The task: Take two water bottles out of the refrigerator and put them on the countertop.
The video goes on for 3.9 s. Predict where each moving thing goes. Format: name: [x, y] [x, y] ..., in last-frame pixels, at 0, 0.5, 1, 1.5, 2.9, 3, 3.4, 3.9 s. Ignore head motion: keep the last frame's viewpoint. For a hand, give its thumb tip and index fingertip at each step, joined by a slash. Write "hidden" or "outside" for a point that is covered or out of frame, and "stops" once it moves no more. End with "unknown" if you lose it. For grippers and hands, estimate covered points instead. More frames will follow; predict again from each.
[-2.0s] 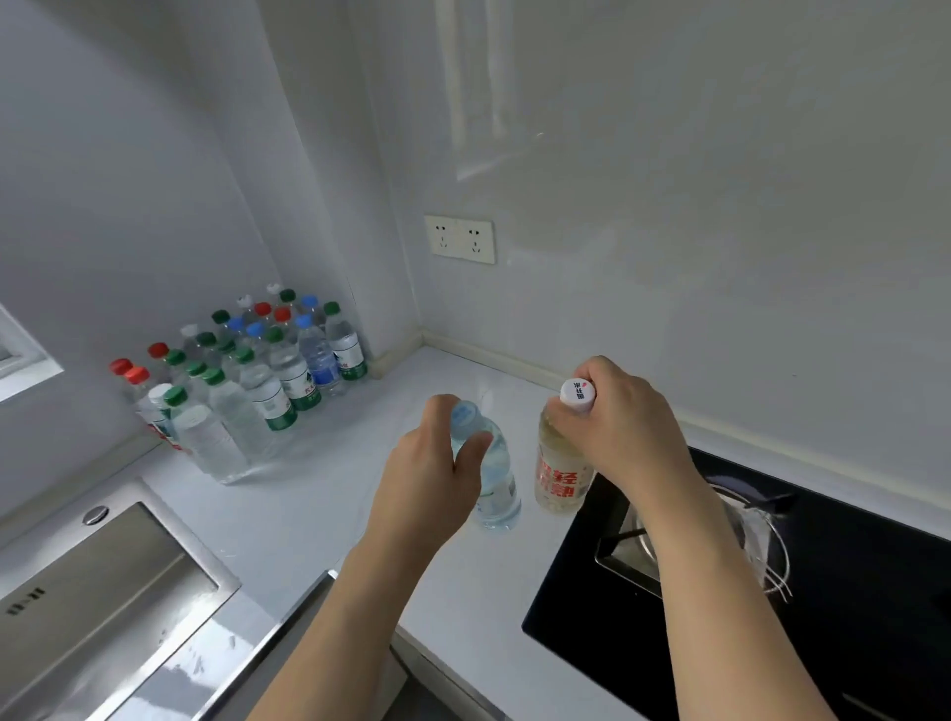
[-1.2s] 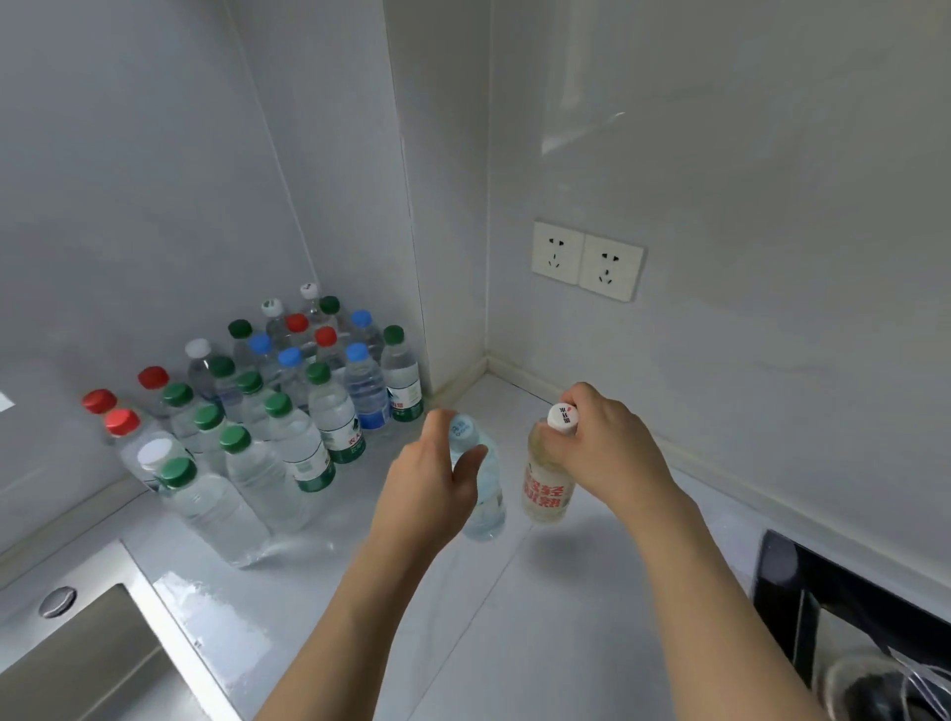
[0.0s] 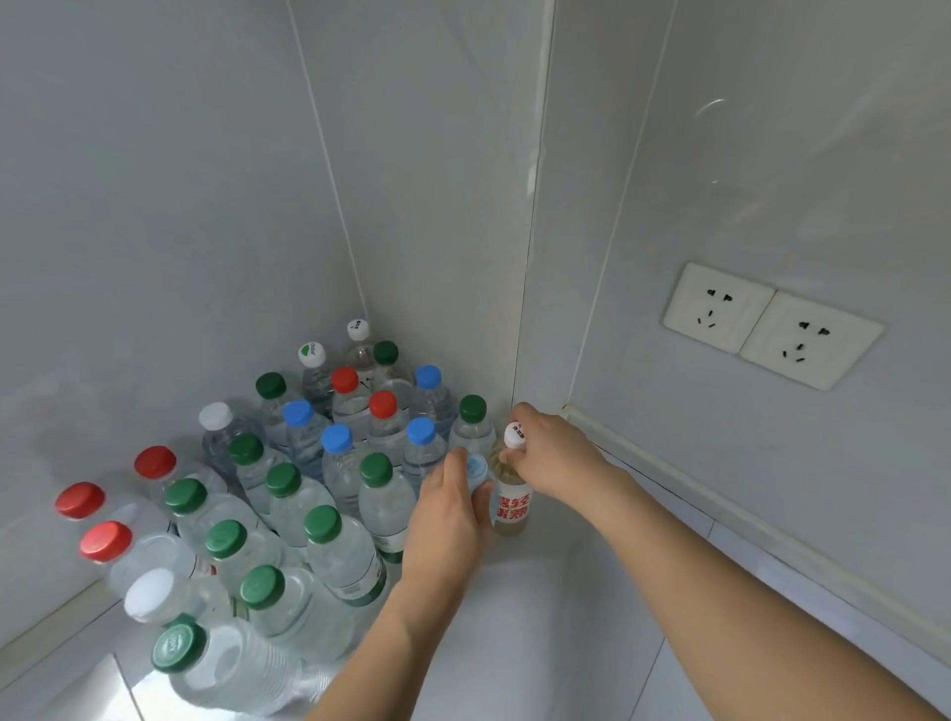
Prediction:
light blue water bottle: [478, 482] [476, 483] [477, 485] [493, 551] hidden hidden hidden hidden
yellow drink bottle with white cap: [513, 488] [512, 488] [514, 492] [541, 521] hidden hidden hidden hidden
left hand: [485, 480]/[466, 453] [480, 484]/[458, 460] [485, 477]/[455, 450] [683, 537]/[666, 470] unknown
right hand: [504, 447]/[515, 430] [504, 447]/[515, 427] [510, 461]/[528, 420] [799, 621]/[829, 533] unknown

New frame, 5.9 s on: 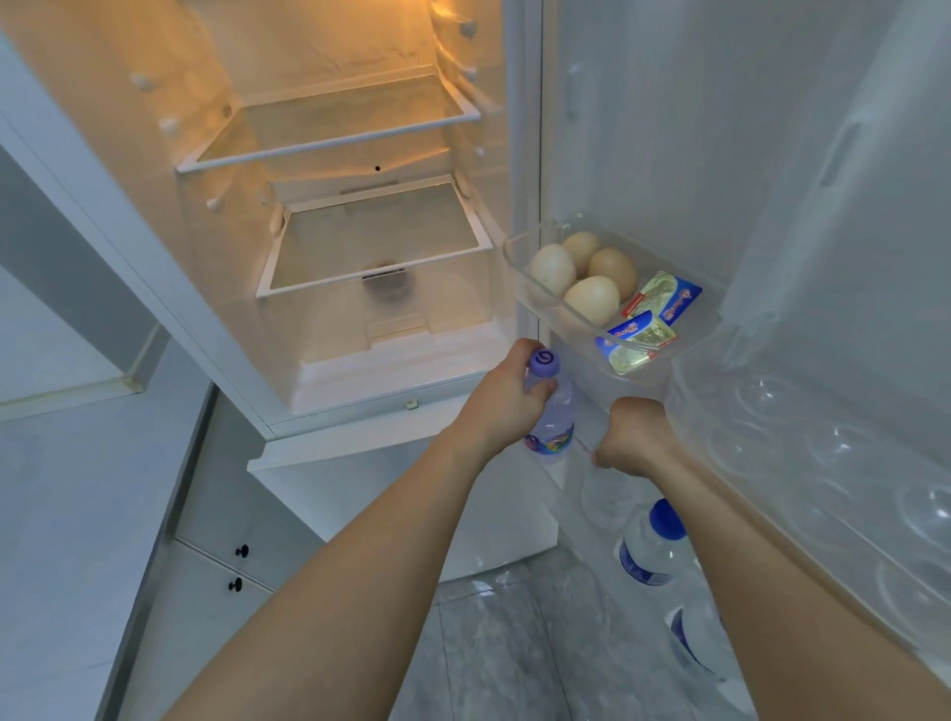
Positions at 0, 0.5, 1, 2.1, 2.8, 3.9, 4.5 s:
purple water bottle: [550, 407] [545, 414] [498, 362] outside outside hidden hidden
clear water bottle with red cap: hidden hidden [553, 389] [27, 589] outside hidden hidden
left hand: [550, 379]/[549, 357] [534, 393]/[535, 368] [469, 349]/[463, 322] outside unknown

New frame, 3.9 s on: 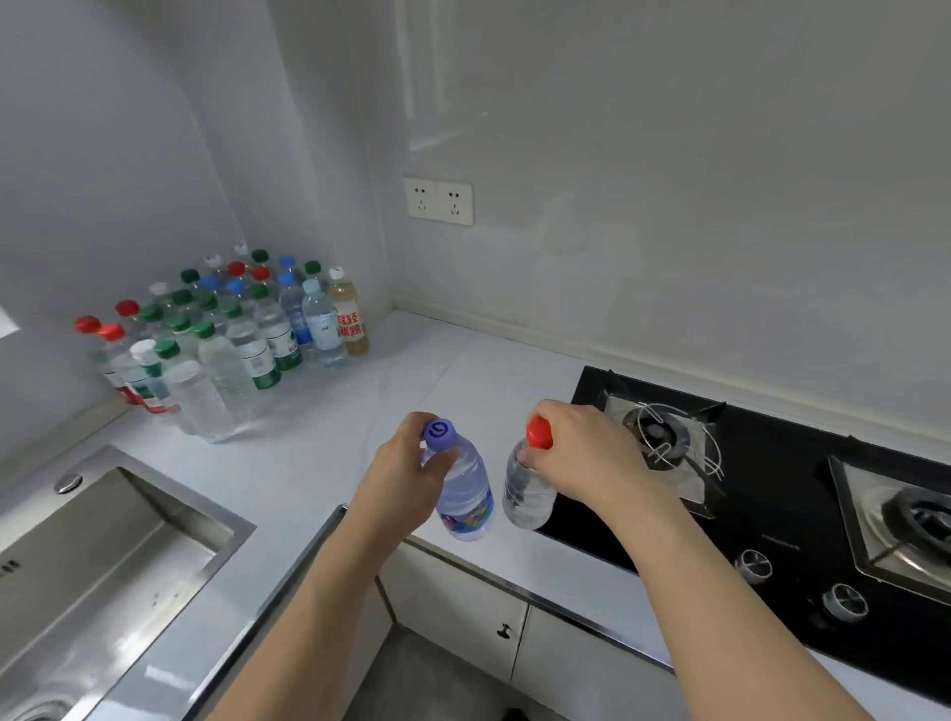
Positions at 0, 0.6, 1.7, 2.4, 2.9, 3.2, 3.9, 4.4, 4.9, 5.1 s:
purple water bottle: [461, 482] [367, 361] [283, 357] [285, 350] [279, 348] [279, 348] [279, 348] hidden hidden hidden
clear water bottle with red cap: [529, 479] [427, 358] [308, 342] [300, 341] [302, 344] [302, 344] [302, 344] hidden hidden hidden
left hand: [447, 443]/[444, 426] [351, 331]/[347, 320] [273, 339]/[269, 330] [275, 338]/[268, 328] [279, 321]/[256, 303] [315, 308]/[297, 280] [475, 320]/[475, 291] [641, 379]/[658, 346] outside outside
right hand: [521, 441]/[533, 425] [418, 331]/[424, 320] [302, 324]/[298, 319] [293, 324]/[287, 313] [299, 315]/[294, 286] [342, 309]/[345, 277] [511, 334]/[531, 300] [685, 420]/[733, 381] outside outside

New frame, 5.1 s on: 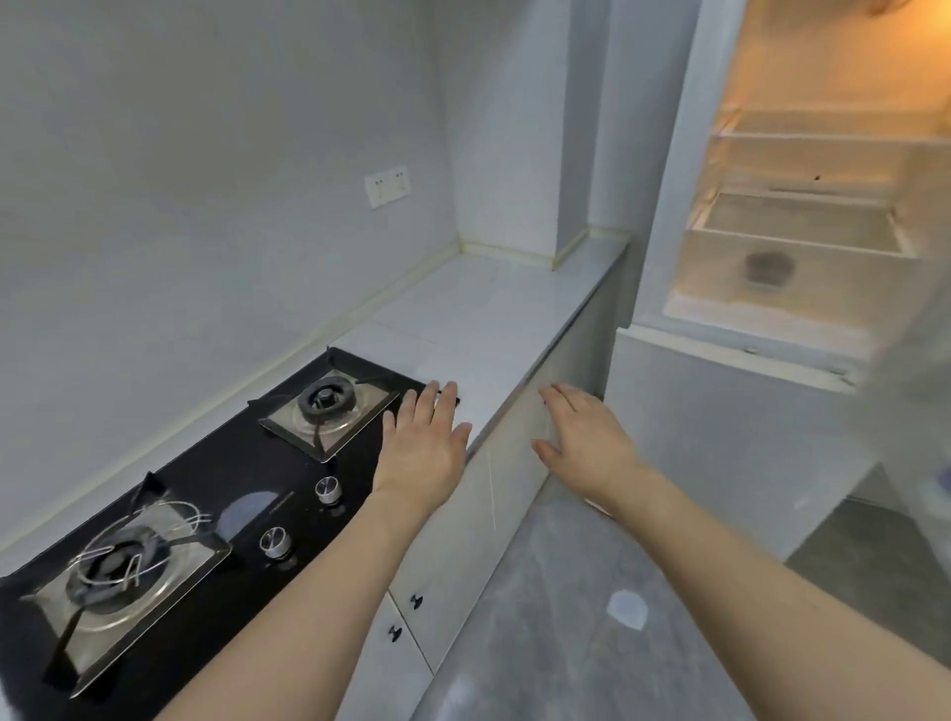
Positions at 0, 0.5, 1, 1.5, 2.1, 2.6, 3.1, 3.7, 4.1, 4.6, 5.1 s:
water bottle with dark blue cap and label: hidden outside outside outside outside outside outside outside outside [725, 267] [565, 307]
water bottle with dark blue cap and label: hidden outside outside outside outside outside outside outside outside [788, 288] [618, 302]
left hand: [461, 421]/[445, 381] [643, 367]/[626, 342] [717, 313]/[712, 291] [792, 290]/[793, 269] [878, 321]/[888, 301] [924, 372]/[919, 351] outside outside [946, 301]/[946, 286] [730, 247]/[734, 236] [567, 283]/[559, 274]
right hand: [533, 437]/[540, 382] [710, 394]/[726, 352] [792, 314]/[815, 289] [858, 297]/[882, 281] [939, 326]/outside outside outside outside outside [797, 267]/[811, 264] [623, 267]/[637, 267]

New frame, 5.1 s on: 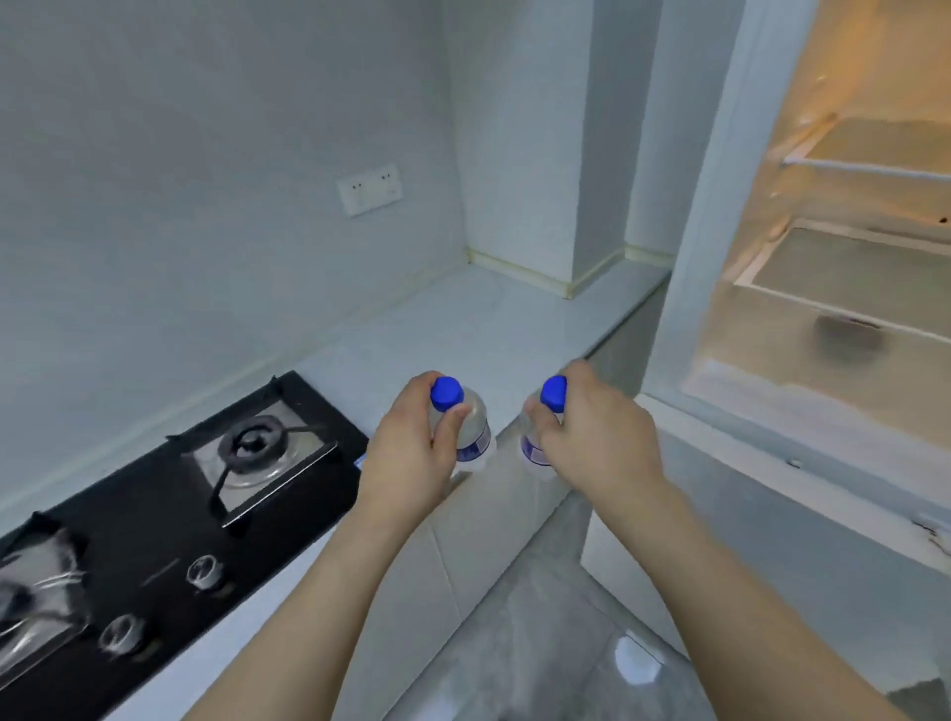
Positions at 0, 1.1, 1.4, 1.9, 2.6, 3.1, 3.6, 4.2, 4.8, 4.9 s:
water bottle with dark blue cap and label: [541, 431] outside outside hidden hidden hidden hidden hidden hidden hidden
right hand: [542, 390]/[567, 389] outside unknown

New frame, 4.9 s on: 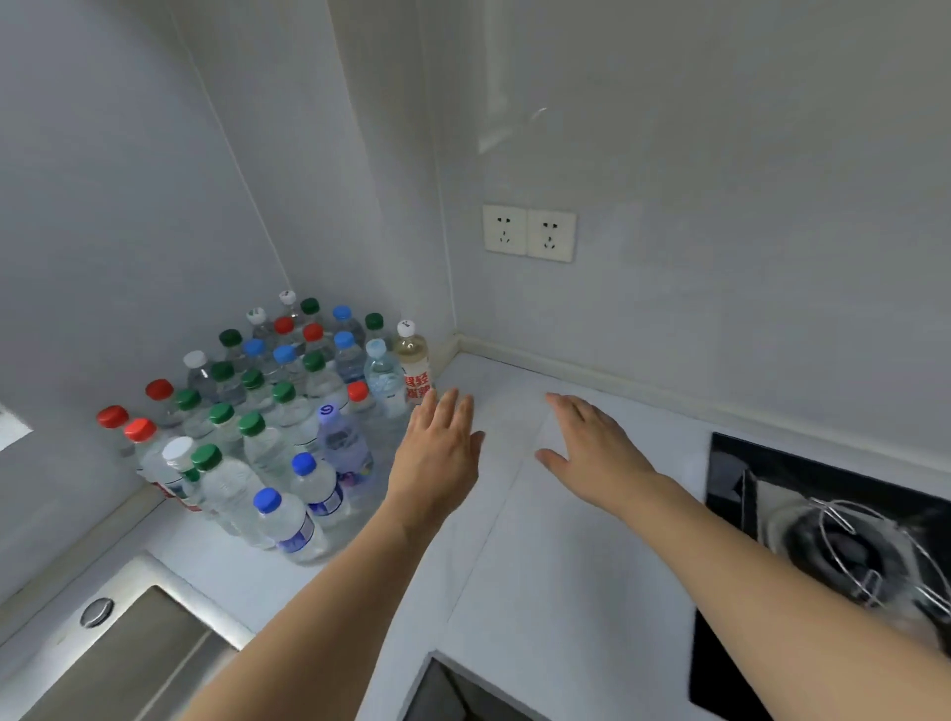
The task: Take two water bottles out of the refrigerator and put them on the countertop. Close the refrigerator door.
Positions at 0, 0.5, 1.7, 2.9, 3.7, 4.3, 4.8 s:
left hand: [478, 427]/[462, 388] [636, 474]/[636, 427] unknown
right hand: [535, 441]/[548, 384] [733, 528]/[778, 477] unknown

